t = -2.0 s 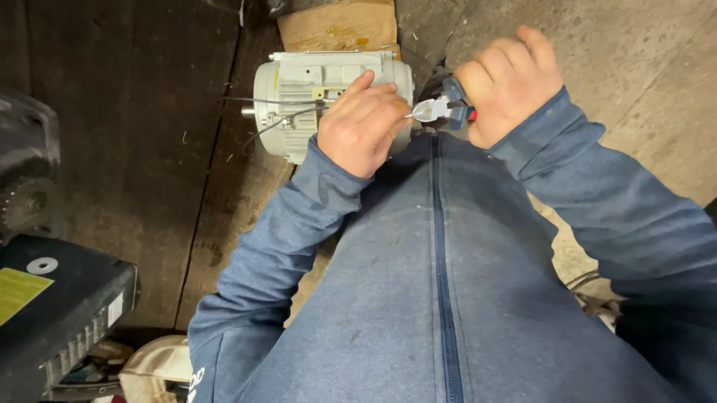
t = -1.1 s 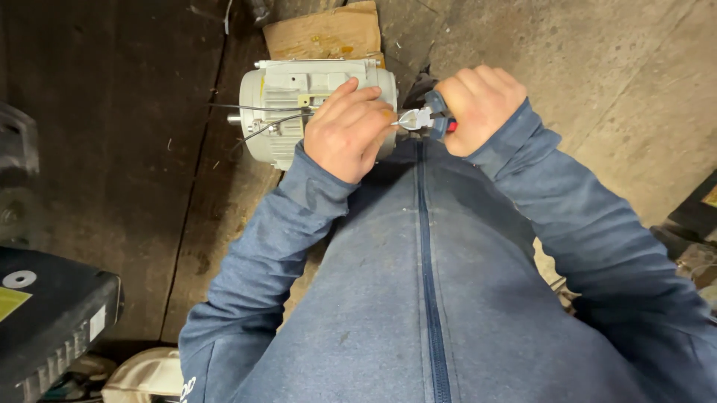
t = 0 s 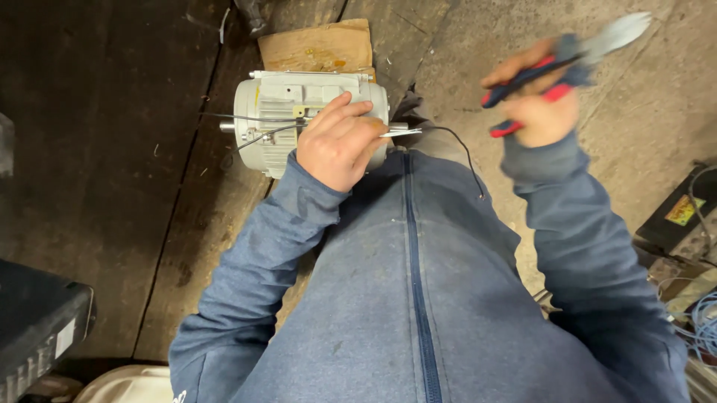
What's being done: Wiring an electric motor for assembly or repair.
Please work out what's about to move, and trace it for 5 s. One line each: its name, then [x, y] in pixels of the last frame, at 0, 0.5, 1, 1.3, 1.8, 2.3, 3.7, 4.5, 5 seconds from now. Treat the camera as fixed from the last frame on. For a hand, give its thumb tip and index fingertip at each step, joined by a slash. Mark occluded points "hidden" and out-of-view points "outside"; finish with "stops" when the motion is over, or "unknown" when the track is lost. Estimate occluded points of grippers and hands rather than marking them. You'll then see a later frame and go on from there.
red and blue handled side cutters: [569, 60] [513, 124] [451, 132] [438, 127] [424, 128] [426, 122] [436, 116] [439, 99] [511, 156]
black motor lead with white sleeve: [441, 129] [445, 135] [417, 141] [410, 151] [400, 150] [398, 149] [401, 126] [415, 123] [449, 138]
left hand: [382, 137]/[380, 129] [388, 137]/[390, 120] [396, 142]/[394, 138] [401, 157]/[394, 146] [396, 155]/[390, 146] [395, 155]/[389, 143] [400, 132]/[391, 125] [399, 134]/[390, 129] [398, 144]/[399, 128]
right hand: [517, 103]/[530, 62] [499, 149]/[495, 121] [434, 149]/[437, 128] [419, 149]/[416, 143] [410, 151]/[412, 142] [409, 141]/[404, 148] [456, 112]/[440, 79] [445, 103]/[440, 84] [506, 186]/[494, 176]

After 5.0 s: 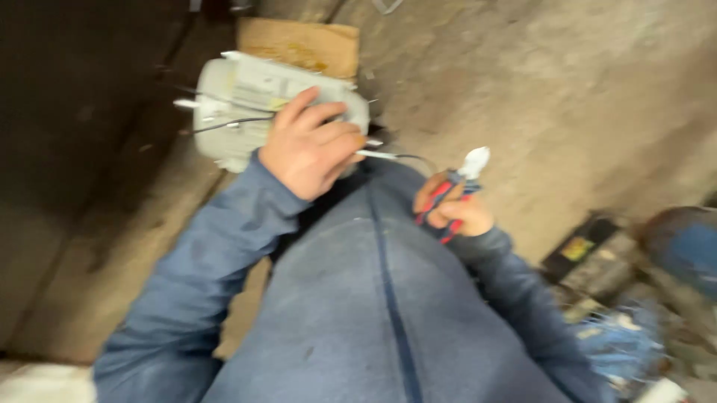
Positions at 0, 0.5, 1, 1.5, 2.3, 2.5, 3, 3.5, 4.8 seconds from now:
red and blue handled side cutters: [459, 182] [426, 137] [395, 138] [390, 138] [384, 134] [384, 134] [381, 127] [384, 125] [419, 91]
black motor lead with white sleeve: [406, 157] [395, 138] [402, 138] [402, 162] [401, 162] [398, 161] [391, 158] [396, 156] [403, 132]
left hand: [356, 157]/[359, 141] [359, 146]/[350, 139] [350, 147]/[341, 141] [340, 148]/[337, 141] [337, 147]/[329, 139] [333, 144]/[330, 133] [332, 141]/[328, 131] [334, 140]/[329, 132] [342, 140]/[336, 132]
right hand: [452, 209]/[442, 199] [436, 146]/[429, 123] [412, 136]/[403, 107] [409, 143]/[394, 106] [403, 133]/[387, 99] [403, 135]/[386, 100] [403, 134]/[390, 108] [398, 129]/[390, 104] [413, 113]/[406, 88]

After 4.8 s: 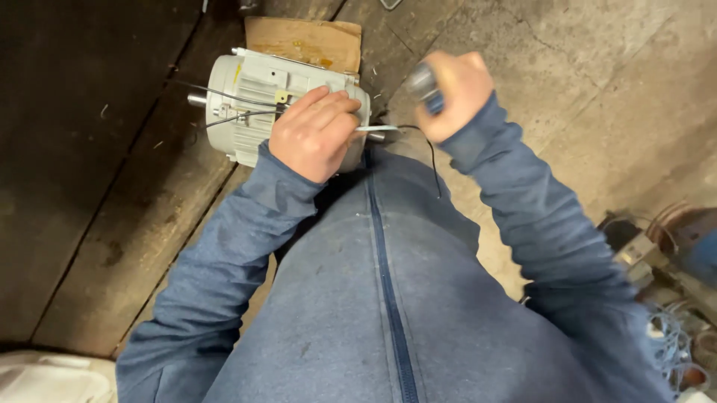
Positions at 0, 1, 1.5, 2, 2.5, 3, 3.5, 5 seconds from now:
red and blue handled side cutters: [428, 90] [337, 157] stops
black motor lead with white sleeve: [412, 128] [310, 218] [248, 205] [169, 196] [254, 174] [219, 192] [208, 208] [167, 239]
left hand: [356, 129]/[351, 119] [211, 203]/[201, 182] [206, 235]/[194, 210] [220, 225]/[209, 205] [222, 226]/[219, 215] [228, 216]/[221, 205] [230, 221]/[224, 208] [220, 285]/[208, 291]
right hand: [421, 111]/[417, 86] [340, 270]/[336, 266] [255, 200]/[248, 188] [174, 222]/[183, 213] [242, 194]/[246, 173] [220, 192]/[229, 186] [214, 230]/[218, 189] [210, 251]/[220, 241]

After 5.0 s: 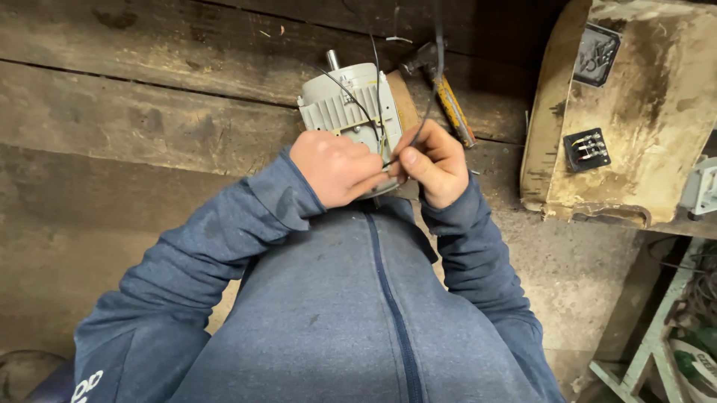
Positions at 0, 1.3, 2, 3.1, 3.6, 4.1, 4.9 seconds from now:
red and blue handled side cutters: [468, 181] [468, 181] [468, 181] [468, 181] [455, 165] [409, 293] [393, 242]
black motor lead with white sleeve: [423, 121] [395, 120] [372, 99] [357, 143] stops
black motor lead with white sleeve: [345, 90] [361, 104] hidden [321, 251] [322, 248] [333, 257] [340, 268]
left hand: [385, 180]/[362, 173] [370, 152]/[364, 148] [357, 159]/[347, 155] [360, 205]/[354, 210] [364, 214]/[367, 214] [374, 234]/[379, 240] [372, 240]/[399, 227]
right hand: [406, 153]/[400, 152] [397, 114]/[399, 101] [385, 149]/[386, 131] [405, 214]/[406, 205] [442, 180]/[468, 170] [363, 296]/[381, 271] [402, 264]/[421, 243]

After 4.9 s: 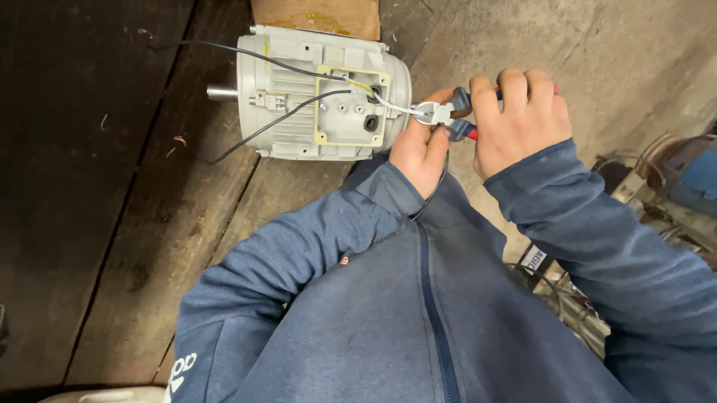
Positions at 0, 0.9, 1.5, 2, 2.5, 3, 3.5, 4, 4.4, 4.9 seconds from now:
red and blue handled side cutters: [457, 114] [455, 102] [443, 103] [475, 127] [471, 135] [470, 136] [454, 136] [504, 113] [465, 107] [446, 109]
black motor lead with white sleeve: [435, 190] [424, 201] [433, 187] [439, 200] [447, 198] [452, 181] [460, 185] [462, 174] [463, 167] [453, 167]
left hand: [444, 129]/[452, 91] [452, 127]/[445, 72] [449, 139]/[432, 84] [386, 150]/[392, 131] [399, 144]/[404, 130] [410, 138]/[404, 133] [411, 132]/[405, 125] [408, 134]/[401, 126] [402, 127]/[395, 120] [395, 130]/[396, 122]
right hand: [489, 119]/[483, 82] [491, 107]/[486, 72] [474, 106]/[467, 76] [445, 148]/[439, 144] [430, 158]/[431, 153] [443, 137]/[445, 123] [432, 133]/[437, 119] [499, 165]/[476, 128] [492, 116]/[471, 86] [475, 114]/[447, 76]

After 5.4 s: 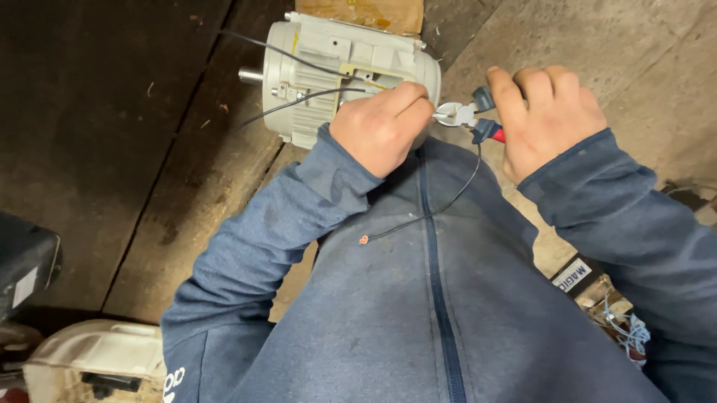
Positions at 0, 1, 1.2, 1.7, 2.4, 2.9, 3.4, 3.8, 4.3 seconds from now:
red and blue handled side cutters: [479, 115] [475, 115] [475, 115] [476, 117] [471, 116] [468, 117] [470, 115] [526, 81] [477, 40]
black motor lead with white sleeve: [470, 179] [466, 179] [464, 181] [464, 183] [460, 184] [456, 186] [467, 184] [476, 188] [459, 203]
left hand: [417, 121]/[424, 112] [414, 120]/[425, 105] [417, 119]/[427, 102] [417, 116]/[427, 103] [415, 116]/[423, 107] [411, 121]/[421, 112] [418, 121]/[423, 109] [416, 127]/[419, 116] [376, 173]/[375, 158]
right hand: [515, 125]/[492, 68] [509, 129]/[487, 71] [509, 132]/[486, 73] [500, 135]/[490, 94] [495, 127]/[488, 96] [486, 121]/[483, 96] [498, 126]/[482, 87] [510, 120]/[509, 74] [478, 76]/[496, 21]

